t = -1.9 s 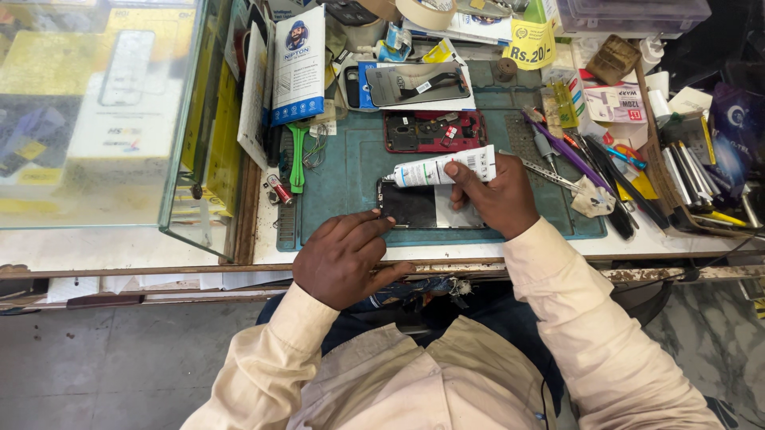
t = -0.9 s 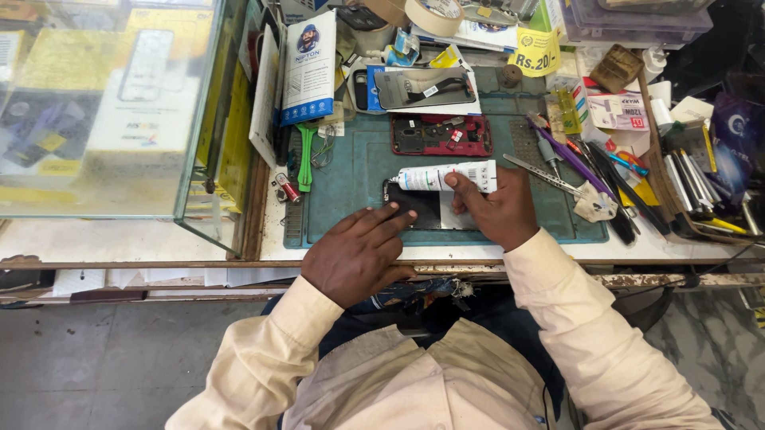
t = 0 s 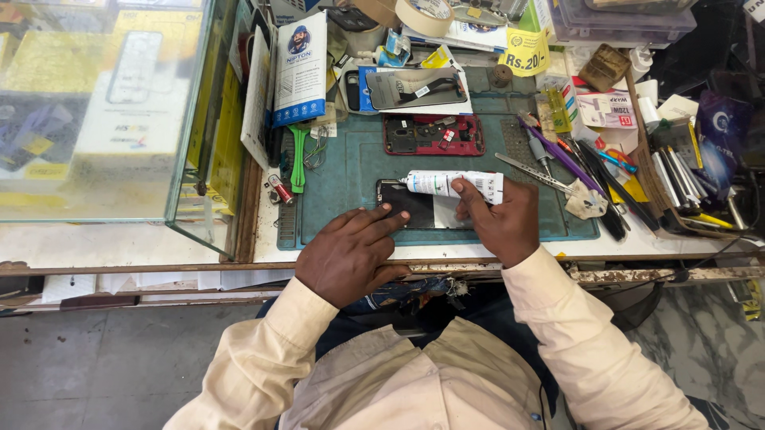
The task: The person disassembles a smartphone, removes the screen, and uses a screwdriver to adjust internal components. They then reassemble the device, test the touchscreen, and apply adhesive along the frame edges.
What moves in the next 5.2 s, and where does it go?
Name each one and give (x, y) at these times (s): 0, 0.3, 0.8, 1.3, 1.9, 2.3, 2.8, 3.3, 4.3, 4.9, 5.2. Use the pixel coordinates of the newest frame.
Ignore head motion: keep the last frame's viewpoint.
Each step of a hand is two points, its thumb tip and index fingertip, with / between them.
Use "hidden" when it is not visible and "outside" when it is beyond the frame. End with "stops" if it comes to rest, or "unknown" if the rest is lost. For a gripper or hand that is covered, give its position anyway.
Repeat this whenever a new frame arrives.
white adhesive tube: (453, 184) (463, 185) (477, 187) (494, 189) (519, 192) (531, 194) (533, 197) (530, 205) (542, 232) (523, 206) (448, 221)
left hand: (405, 274)/(380, 255) (406, 274)/(380, 256) (404, 274)/(380, 255) (402, 275)/(380, 255) (404, 277)/(376, 261) (404, 277)/(375, 262) (403, 275)/(378, 258) (404, 273)/(381, 256) (404, 276)/(380, 258) (398, 261)/(355, 259) (384, 245)/(340, 242)
right hand: (456, 185)/(457, 188) (467, 185)/(466, 186) (479, 187)/(481, 188) (499, 189)/(498, 190) (523, 191)/(523, 196) (536, 192)/(536, 195) (533, 196)/(540, 202) (529, 201)/(542, 213) (541, 229)/(551, 242) (539, 204)/(527, 208) (457, 219)/(447, 225)

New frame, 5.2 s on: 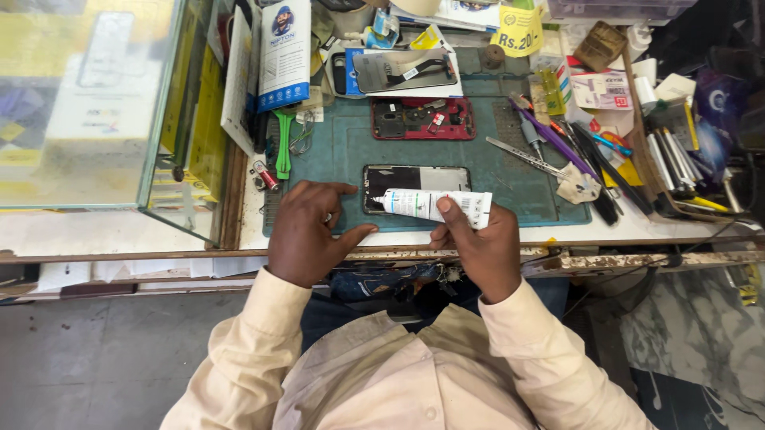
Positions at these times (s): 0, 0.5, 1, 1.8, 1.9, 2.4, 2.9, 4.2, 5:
left hand: (370, 231)/(325, 227) (372, 233)/(326, 228) (372, 232)/(327, 229) (372, 233)/(328, 229) (372, 232)/(328, 229) (372, 234)/(328, 230) (373, 232)/(327, 230) (373, 232)/(328, 230) (375, 245)/(342, 231)
right hand: (444, 203)/(435, 210) (432, 207)/(427, 212) (429, 207)/(425, 211) (432, 210)/(428, 214) (431, 209)/(427, 215) (431, 210)/(427, 215) (431, 210)/(429, 215) (429, 208)/(427, 216) (426, 201)/(432, 215)

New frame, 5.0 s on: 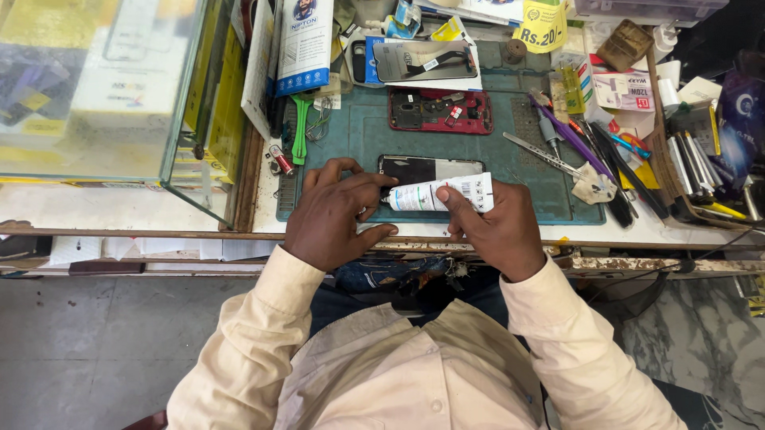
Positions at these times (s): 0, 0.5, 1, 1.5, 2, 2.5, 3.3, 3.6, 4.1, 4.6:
white adhesive tube: (439, 195) (442, 192) (447, 186) (458, 181) (479, 180) (494, 180) (520, 180) (532, 182) (542, 182) (553, 180)
left hand: (387, 236)/(356, 220) (387, 237)/(357, 216) (388, 236)/(356, 216) (390, 235)/(392, 185) (393, 233)/(361, 216) (393, 232)/(359, 218) stops
right hand: (441, 193)/(446, 208) (445, 191)/(445, 200) (451, 184)/(457, 200) (461, 179)/(470, 195) (481, 178)/(488, 193) (497, 177)/(501, 188) (522, 179)/(525, 187) (532, 179)/(536, 188) (543, 179)/(553, 191) (555, 175)/(565, 181)

